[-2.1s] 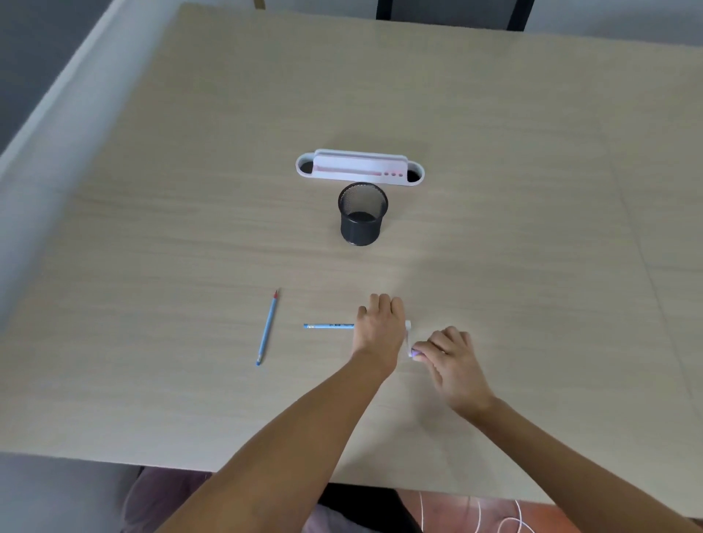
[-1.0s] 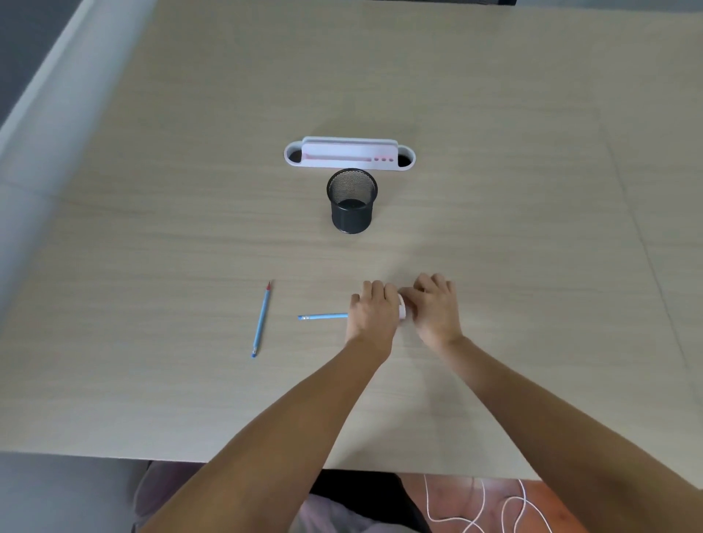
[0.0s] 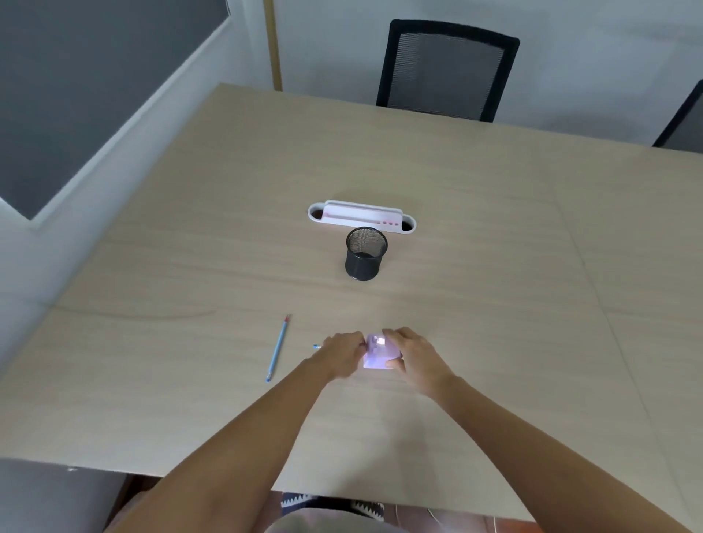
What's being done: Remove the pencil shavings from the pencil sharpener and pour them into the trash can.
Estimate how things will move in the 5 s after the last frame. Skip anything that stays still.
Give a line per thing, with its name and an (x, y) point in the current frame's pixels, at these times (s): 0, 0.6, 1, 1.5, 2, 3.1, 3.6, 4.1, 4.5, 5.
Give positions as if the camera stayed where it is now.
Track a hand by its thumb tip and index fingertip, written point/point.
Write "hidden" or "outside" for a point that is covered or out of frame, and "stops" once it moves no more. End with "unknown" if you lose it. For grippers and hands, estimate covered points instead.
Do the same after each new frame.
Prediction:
blue pencil: (320, 347) (322, 335) (299, 339) (296, 341) (320, 344) (307, 355) (295, 338) (298, 340) stops
pink shavings drawer: hidden hidden hidden hidden hidden hidden hidden hidden (361, 347) (339, 342)
left hand: (359, 346)/(357, 350) (337, 344)/(319, 340) (286, 352)/(296, 353) (291, 354)/(295, 351) (323, 344)/(326, 343) (312, 353)/(311, 350) (296, 348)/(285, 346) (326, 348)/(319, 327) (374, 364)/(370, 339) (333, 364)/(332, 334)
right hand: (392, 357)/(384, 332) (393, 358)/(386, 335) (393, 359)/(386, 334) (393, 359)/(386, 334) (380, 340)/(391, 318) (405, 296)/(412, 315) (381, 330)/(377, 344) (381, 328)/(375, 337) (378, 329)/(379, 336) (381, 328)/(381, 338)

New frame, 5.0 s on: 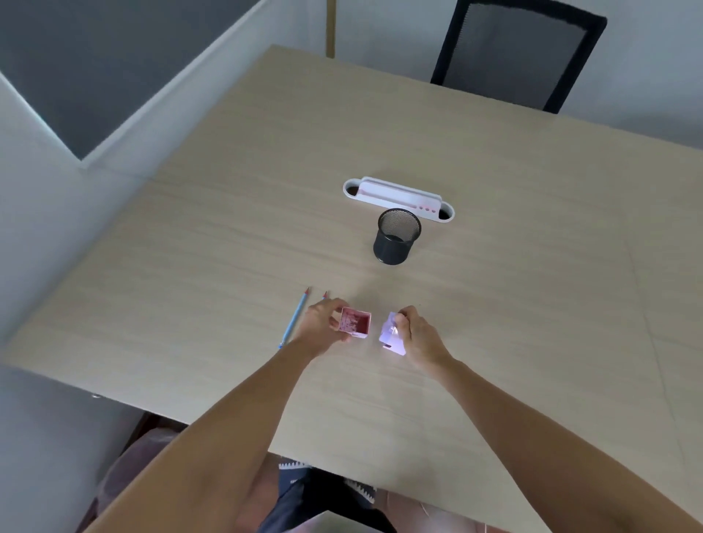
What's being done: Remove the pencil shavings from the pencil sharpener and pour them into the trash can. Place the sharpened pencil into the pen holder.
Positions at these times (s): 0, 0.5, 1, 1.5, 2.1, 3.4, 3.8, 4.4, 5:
purple crank pencil sharpener: (394, 334) (404, 323) (404, 323) (404, 323) (404, 323) (404, 323) (394, 333) stops
pink shavings drawer: (355, 322) (213, 356) outside (92, 514) (109, 495) (36, 453) (294, 333) (369, 330) hidden
left hand: (346, 343)/(350, 313) (226, 376)/(201, 354) outside (76, 515)/(88, 525) (96, 506)/(118, 499) (50, 485)/(14, 465) (287, 358)/(281, 329) (361, 349)/(366, 325) (369, 350)/(376, 307)
right hand: (400, 315)/(399, 324) (319, 307)/(328, 290) (102, 434)/(120, 396) (91, 434)/(87, 383) (96, 424)/(91, 379) (186, 366)/(187, 342) (395, 357)/(396, 321) (413, 342)/(404, 334) (412, 343)/(405, 331)

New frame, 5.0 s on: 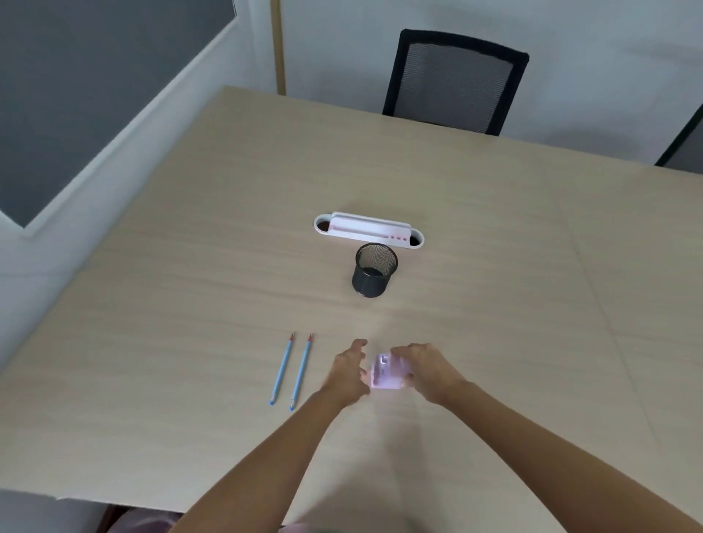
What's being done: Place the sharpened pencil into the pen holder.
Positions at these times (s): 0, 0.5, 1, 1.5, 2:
blue pencil: (282, 369) (282, 369) (280, 350) (369, 235) (371, 257)
blue pencil: (301, 373) (301, 373) (321, 365) (397, 240) (381, 257)
left hand: (365, 391)/(366, 345) (291, 356)/(277, 354) (280, 337)/(277, 350) (369, 228)/(364, 229) (366, 253)/(361, 254)
right hand: (407, 378)/(398, 367) (318, 355)/(327, 361) (321, 350)/(325, 349) (402, 236)/(401, 241) (390, 251)/(390, 260)

